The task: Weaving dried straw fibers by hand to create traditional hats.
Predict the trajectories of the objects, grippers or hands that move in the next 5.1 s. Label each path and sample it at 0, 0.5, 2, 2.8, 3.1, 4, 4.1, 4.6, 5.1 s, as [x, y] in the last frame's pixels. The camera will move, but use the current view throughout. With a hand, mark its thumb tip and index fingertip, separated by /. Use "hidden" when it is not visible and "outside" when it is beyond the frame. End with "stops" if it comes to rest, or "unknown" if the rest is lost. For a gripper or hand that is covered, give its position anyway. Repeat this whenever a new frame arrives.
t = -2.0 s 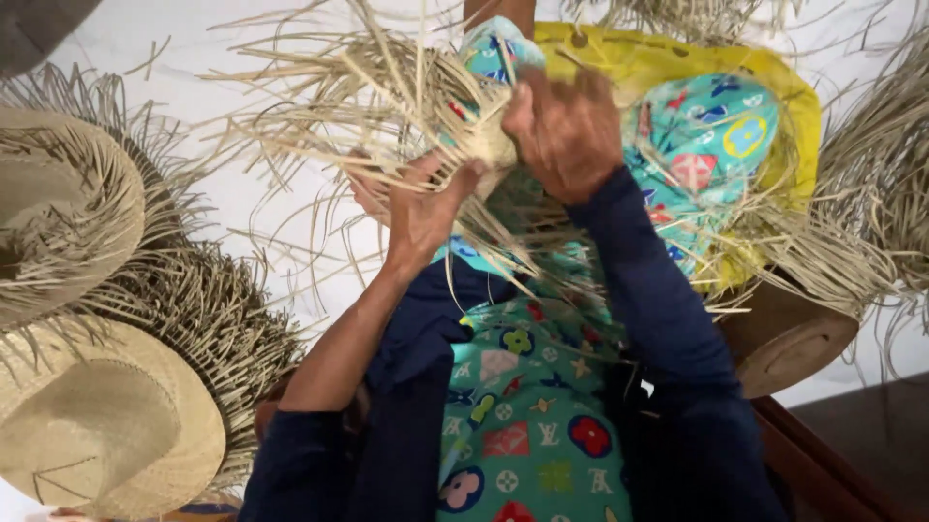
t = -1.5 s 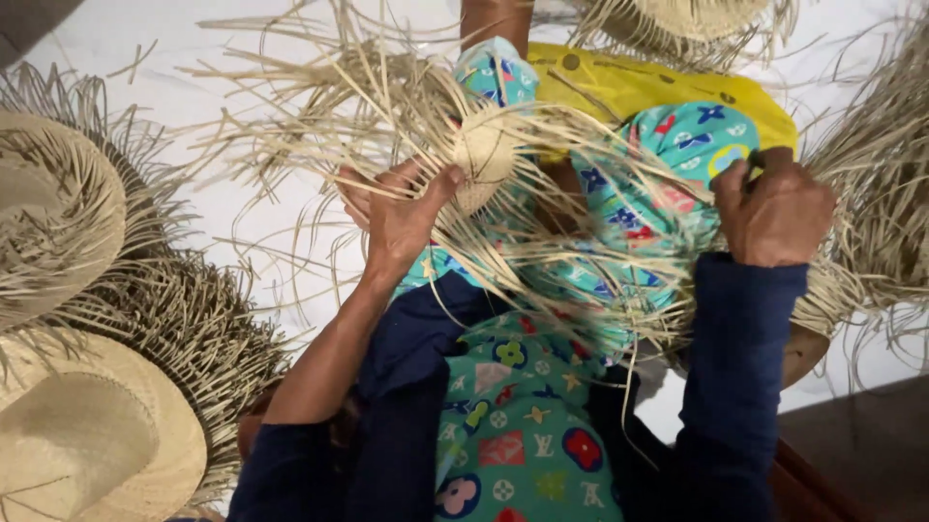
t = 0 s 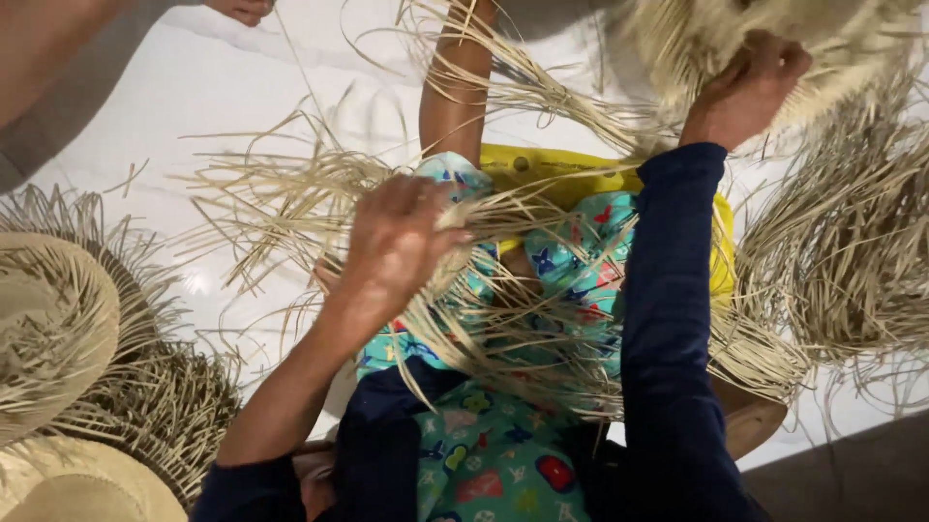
unfinished straw hat with fringed brim: [769, 41] [766, 22] [758, 24] stops
small bundle of loose straw strands: [573, 104] [573, 104] [580, 102] [575, 99] [574, 101] [539, 51] [552, 32] [574, 38] [559, 45]
left hand: [475, 225]/[460, 189] [399, 89]/[407, 90] [459, 54]/[460, 44] [468, 84]/[477, 72] [475, 93]/[479, 77] [412, 132]/[429, 101] [406, 124]/[422, 103] [400, 120]/[408, 86] [411, 85]/[424, 63]
right hand: [741, 62]/[754, 30] [662, 61]/[667, 12] [638, 74]/[625, 68] [617, 79]/[609, 75] [616, 81]/[608, 77] [557, 78]/[549, 65] [562, 54]/[554, 50] [569, 52]/[559, 44] [556, 66]/[548, 57]

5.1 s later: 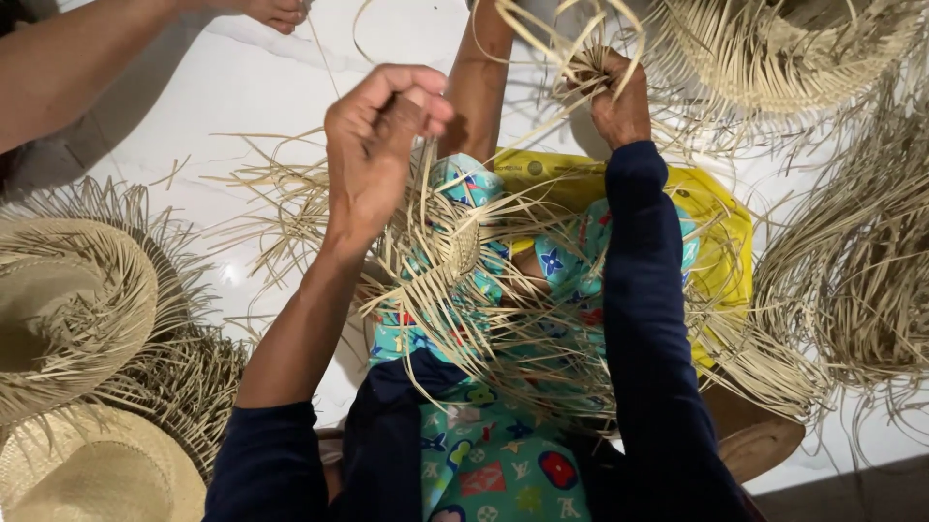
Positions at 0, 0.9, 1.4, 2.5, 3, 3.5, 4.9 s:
small bundle of loose straw strands: [581, 58] [573, 71] [567, 69] [562, 124] stops
single long straw strand: hidden [522, 102] [385, 104] [510, 264] [712, 216] [472, 258] [320, 213]
left hand: [428, 100]/[441, 80] [520, 127]/[520, 119] [243, 120]/[225, 106] [487, 263]/[487, 268] [341, 249]/[364, 252] [165, 182]/[182, 174] [272, 190]/[278, 188]
right hand: [577, 78]/[569, 69] [585, 73]/[576, 58] [605, 88]/[583, 63] [540, 257]/[533, 247] [875, 209]/[925, 183] [919, 185]/[910, 165] [865, 181]/[887, 190]

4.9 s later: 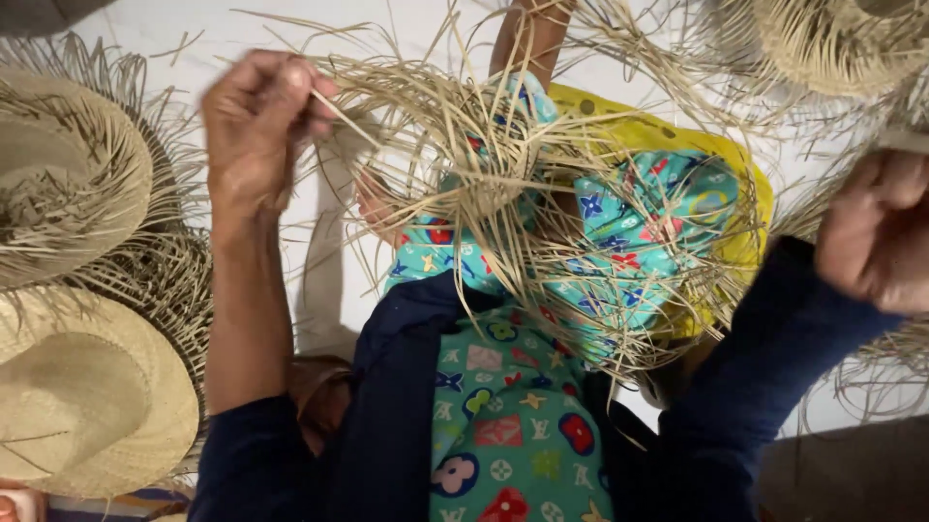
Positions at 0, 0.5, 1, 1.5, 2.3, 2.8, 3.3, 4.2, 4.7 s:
small woven hat crown with long loose straws: [493, 181] [493, 181] [493, 181] [471, 181] [479, 177] [493, 176] [485, 181] [471, 188] [475, 178]
single long straw strand: [345, 119] [551, 148] [469, 142] [453, 175] [475, 170] hidden hidden hidden hidden
left hand: [295, 79]/[300, 79] [539, 183]/[548, 170] [288, 140]/[295, 139] [362, 167]/[347, 134] [450, 184]/[447, 190] [460, 190]/[455, 196] [466, 183]/[463, 191] [456, 193]/[465, 183] [458, 192]/[462, 190]
right hand: [923, 167]/outside [571, 185]/[565, 138] [637, 147]/[631, 155] [505, 158]/[506, 160] [494, 146]/[501, 153] unknown

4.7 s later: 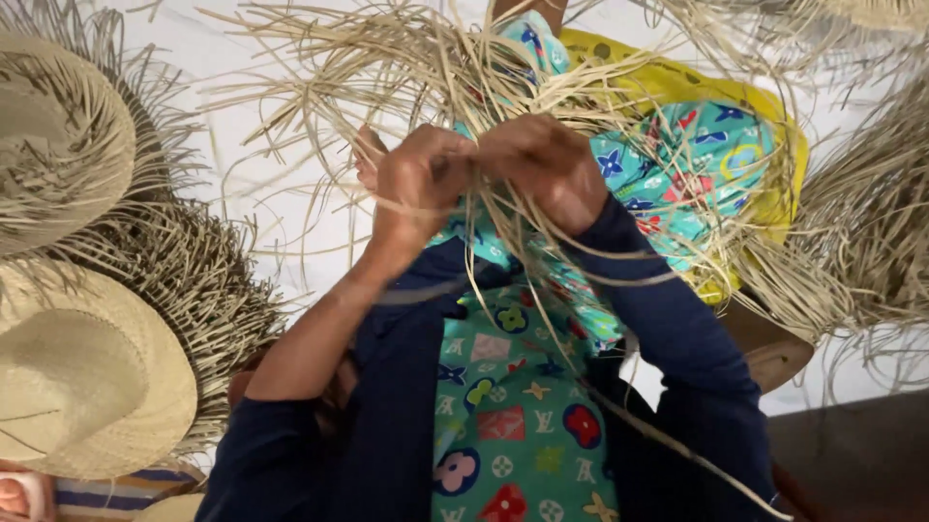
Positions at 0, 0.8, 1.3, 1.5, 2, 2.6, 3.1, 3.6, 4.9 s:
small woven hat crown with long loose straws: [486, 148] [498, 145] [486, 145] [504, 141] [489, 143] [507, 132] stops
left hand: [467, 163]/[472, 160] [472, 151]/[476, 157] [475, 161]/[478, 159] [470, 159]/[478, 163] [465, 174]/[470, 164] [478, 160]/[478, 166] [482, 175]/[476, 170] [478, 171]/[471, 181] [484, 168]/[477, 183]
right hand: [484, 172]/[473, 151] [482, 176]/[482, 172] [478, 149]/[475, 117] [489, 177]/[486, 160] [535, 159]/[496, 128] [479, 183]/[481, 161] [495, 156]/[481, 129] [496, 152]/[482, 128] [489, 176]/[491, 157]

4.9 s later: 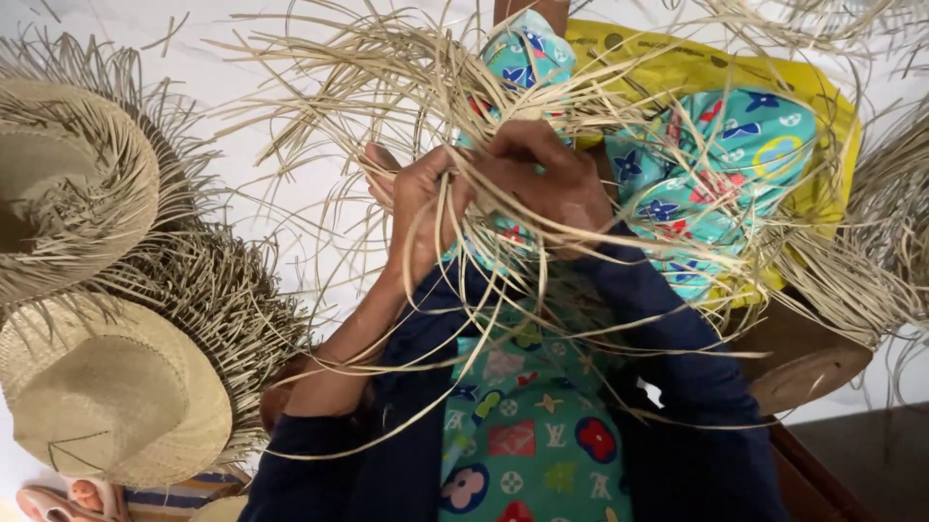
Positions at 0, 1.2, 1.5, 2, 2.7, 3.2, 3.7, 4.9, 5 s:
small woven hat crown with long loose straws: [496, 135] [498, 118] [504, 129] [510, 181] [505, 173] [516, 168] [528, 145] [597, 103] [597, 103]
small bundle of loose straw strands: hidden hidden hidden [709, 7] [709, 7] [709, 7] [709, 7] outside outside
left hand: [481, 172]/[477, 186] [471, 169]/[475, 160] [468, 207]/[467, 144] [278, 34]/[284, 35] [263, 91]/[282, 115] [491, 161]/[472, 177] [513, 161]/[502, 181] outside outside
right hand: [486, 180]/[487, 160] [483, 177]/[492, 179] [528, 274]/[528, 269] [631, 356]/[656, 370] [715, 349]/[674, 303] [716, 335]/[714, 309] [773, 207]/[751, 142] outside outside

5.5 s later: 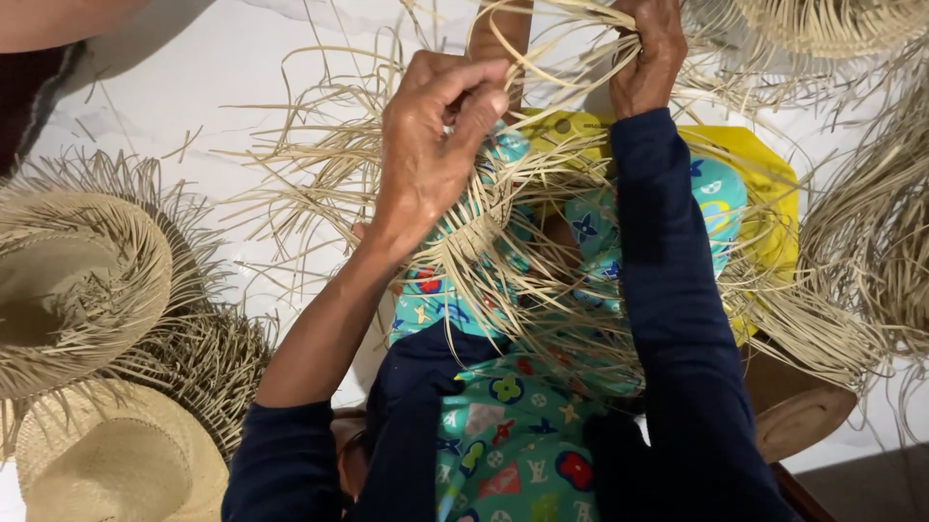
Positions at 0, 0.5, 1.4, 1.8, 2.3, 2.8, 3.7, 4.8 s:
small bundle of loose straw strands: [602, 29] [595, 32] [590, 40] [589, 42] [584, 83] stops
single long straw strand: [530, 70] [524, 89] [506, 83] [500, 107] [492, 141] [490, 151] [489, 184] [541, 181]
left hand: [503, 97]/[504, 69] [510, 101]/[513, 88] [489, 90]/[491, 77] unknown
right hand: [611, 21]/[611, 13] [610, 25]/[608, 4] [625, 51]/[601, 8] [621, 44]/[622, 6] [493, 185]/[486, 179] [768, 38]/[788, 33] [480, 169]/[463, 117] [723, 138]/[712, 140]

